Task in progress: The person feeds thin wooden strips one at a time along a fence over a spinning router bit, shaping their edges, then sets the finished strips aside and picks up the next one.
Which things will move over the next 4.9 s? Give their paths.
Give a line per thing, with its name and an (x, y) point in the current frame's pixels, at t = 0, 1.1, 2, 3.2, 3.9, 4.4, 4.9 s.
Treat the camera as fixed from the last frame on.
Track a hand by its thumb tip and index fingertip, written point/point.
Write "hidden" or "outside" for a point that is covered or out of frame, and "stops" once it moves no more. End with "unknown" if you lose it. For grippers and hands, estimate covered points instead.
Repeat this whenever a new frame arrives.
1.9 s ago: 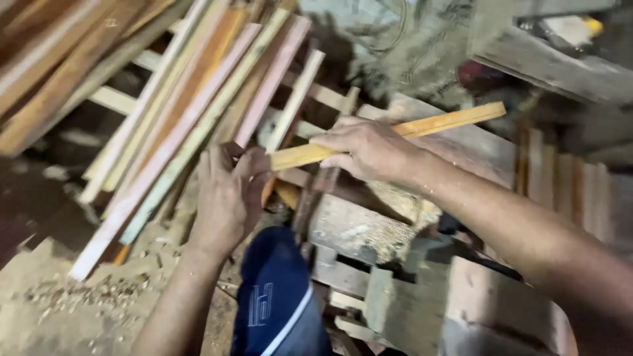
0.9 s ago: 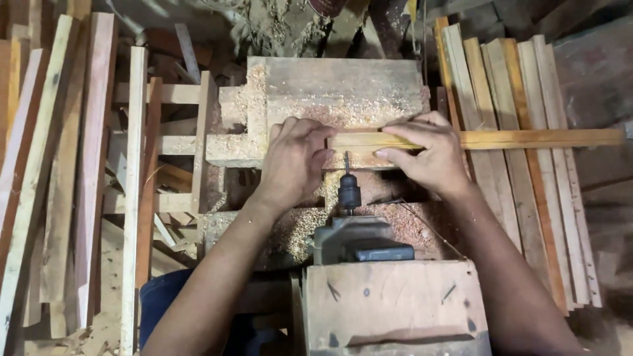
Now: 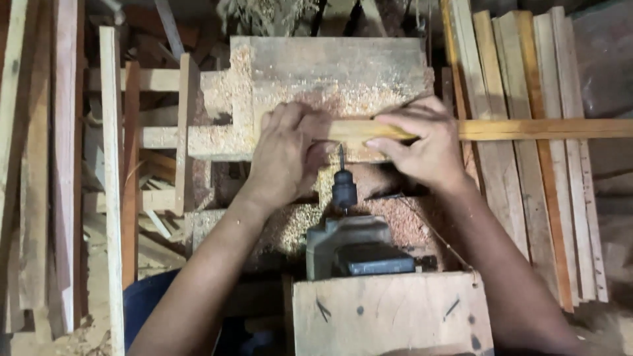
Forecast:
yellow-orange wooden strip: (480, 130) (458, 134) (436, 131) (378, 133) (363, 131) (356, 140) (337, 134)
left hand: (332, 146)/(329, 127) (300, 152)/(300, 141) (311, 150)/(306, 130) (316, 150)/(309, 128) (299, 148)/(291, 130) (296, 156)/(288, 138) (309, 155)/(300, 132)
right hand: (372, 141)/(377, 123) (379, 148)/(387, 126) (378, 147)/(385, 119) (367, 146)/(375, 125) (385, 144)/(394, 121) (380, 151)/(389, 129) (363, 147)/(372, 125)

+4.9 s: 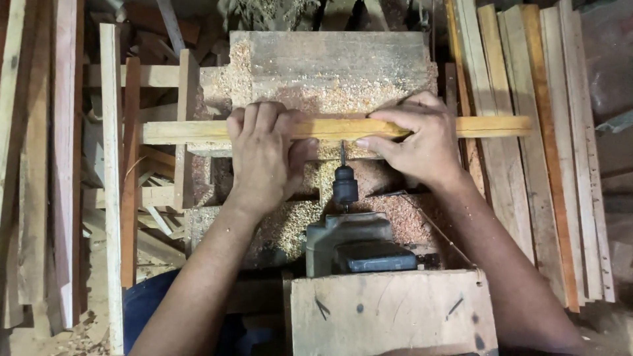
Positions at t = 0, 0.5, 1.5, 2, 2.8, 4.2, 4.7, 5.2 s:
yellow-orange wooden strip: (336, 129) (318, 125) (300, 129) (280, 129) (267, 140) (188, 139) (170, 132) (169, 134)
left hand: (308, 149)/(299, 126) (284, 147)/(277, 125) (310, 145)/(300, 124) (296, 147)/(285, 123) (290, 156)/(283, 135) (315, 146)/(306, 127) (309, 148)/(308, 122) (313, 150)/(307, 128)
right hand: (363, 142)/(373, 119) (385, 138)/(395, 113) (368, 140)/(376, 118) (388, 139)/(397, 114) (377, 150)/(392, 125) (363, 144)/(363, 122) (365, 139)/(367, 115) (361, 145)/(366, 121)

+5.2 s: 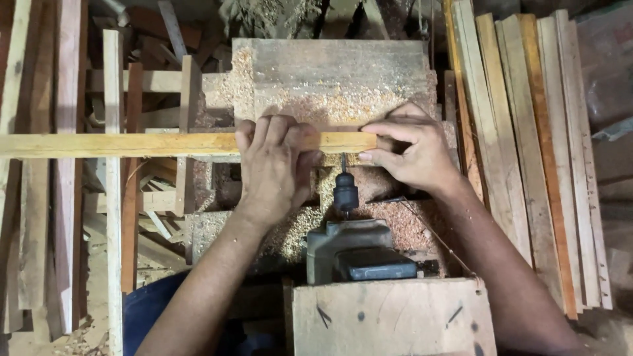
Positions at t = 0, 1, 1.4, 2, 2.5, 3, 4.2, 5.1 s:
yellow-orange wooden strip: (174, 144) (157, 148) (201, 131) (433, 113) (485, 106) (462, 111) stops
pale cream wooden strip: (114, 188) (114, 188) (114, 188) (114, 188) (114, 188) (114, 188) (83, 193) (454, 138)
left hand: (315, 159)/(308, 137) (311, 160)/(308, 141) (246, 152)/(237, 126) (443, 161)/(449, 132) (476, 183)/(481, 151) (327, 107)/(301, 84) (70, 295)/(38, 284) (309, 151)/(311, 140)
right hand: (362, 154)/(366, 131) (358, 157)/(355, 135) (401, 142)/(403, 116) (508, 242)/(519, 217) (483, 196)/(489, 188) (416, 154)/(415, 115) (78, 267)/(70, 259) (400, 153)/(399, 126)

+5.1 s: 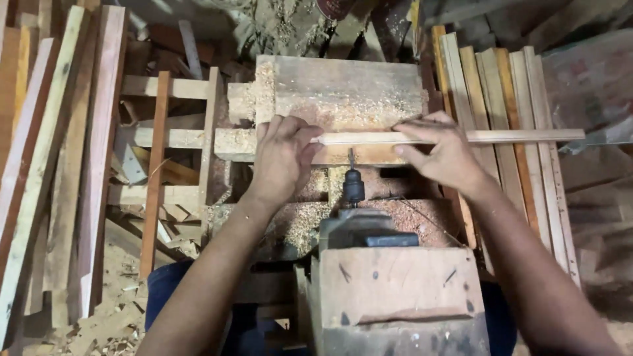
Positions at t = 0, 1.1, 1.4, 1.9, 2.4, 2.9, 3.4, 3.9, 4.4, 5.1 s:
pale cream wooden strip: (445, 137) (470, 141) (466, 141) (458, 144) (446, 140) (436, 141) (431, 144) (414, 142) (406, 141) (389, 141)
left hand: (320, 147)/(322, 139) (344, 156)/(347, 142) (333, 154)/(332, 141) (332, 157)/(331, 145) (310, 157)/(314, 144) (331, 154)/(325, 140) (322, 157)/(317, 145) (304, 157)/(304, 145) (323, 154)/(317, 139) (305, 157)/(305, 141)
right hand: (398, 153)/(398, 129) (392, 152)/(400, 139) (379, 148)/(387, 137) (377, 150)/(384, 137) (382, 151)/(391, 137) (371, 150)/(378, 137) (371, 153)/(377, 141) (383, 153)/(390, 138) (369, 149)/(378, 136) (381, 152)/(390, 136)

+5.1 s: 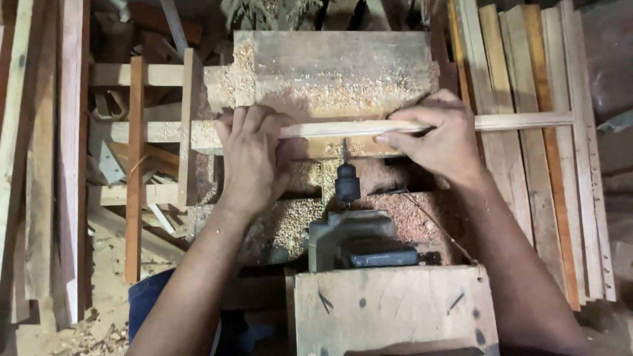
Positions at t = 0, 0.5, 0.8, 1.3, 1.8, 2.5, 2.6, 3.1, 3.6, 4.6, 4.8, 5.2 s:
pale cream wooden strip: (388, 127) (379, 125) (375, 128) (357, 126) (345, 128) (324, 124) (321, 127) (313, 125) (299, 134) (265, 130) (262, 132) (244, 129)
left hand: (291, 148)/(289, 130) (322, 143)/(325, 123) (317, 143)/(314, 126) (293, 145)/(291, 128) (320, 147)/(322, 127) (297, 141)/(293, 123) (293, 147)/(291, 128) (314, 144)/(317, 123) (316, 146)/(311, 130) (316, 142)/(313, 123) (313, 145)/(312, 127) (297, 145)/(299, 123)
right hand: (380, 139)/(389, 120) (369, 135)/(379, 118) (364, 139)/(373, 120) (377, 139)/(386, 118) (367, 137)/(374, 120) (377, 133)/(384, 111) (378, 137)/(388, 116) (375, 132)/(383, 117) (363, 140)/(373, 124) (367, 137)/(370, 119) (366, 138)/(369, 122) (380, 136)/(386, 113)

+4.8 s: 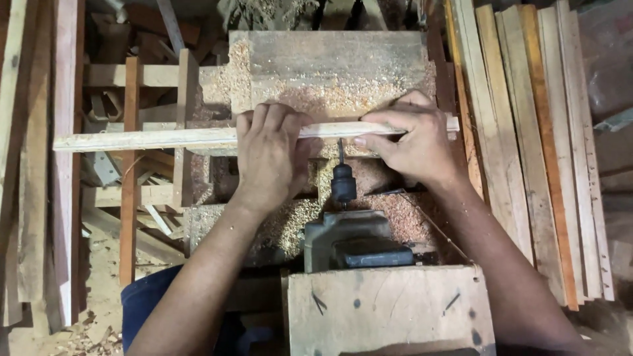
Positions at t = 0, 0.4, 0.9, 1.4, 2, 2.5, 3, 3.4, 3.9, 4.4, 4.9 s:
pale cream wooden strip: (257, 133) (240, 130) (234, 142) (217, 138) (199, 141) (184, 133) (180, 139) (169, 139) (152, 139) (155, 139) (190, 125)
left hand: (309, 146)/(308, 128) (293, 146)/(295, 124) (287, 150)/(288, 138) (318, 143)/(308, 128) (291, 150)/(293, 131) (304, 145)/(307, 121) (310, 144)/(307, 129) (310, 145)/(311, 129) (301, 149)/(305, 128) (317, 143)/(313, 130) (243, 141)/(251, 123)
right hand: (362, 139)/(365, 122) (376, 136)/(382, 113) (381, 144)/(388, 126) (364, 139)/(369, 123) (373, 137)/(374, 120) (365, 136)/(365, 116) (363, 140)/(365, 122) (363, 137)/(361, 119) (358, 136)/(356, 119) (355, 138)/(353, 122) (399, 131)/(394, 113)

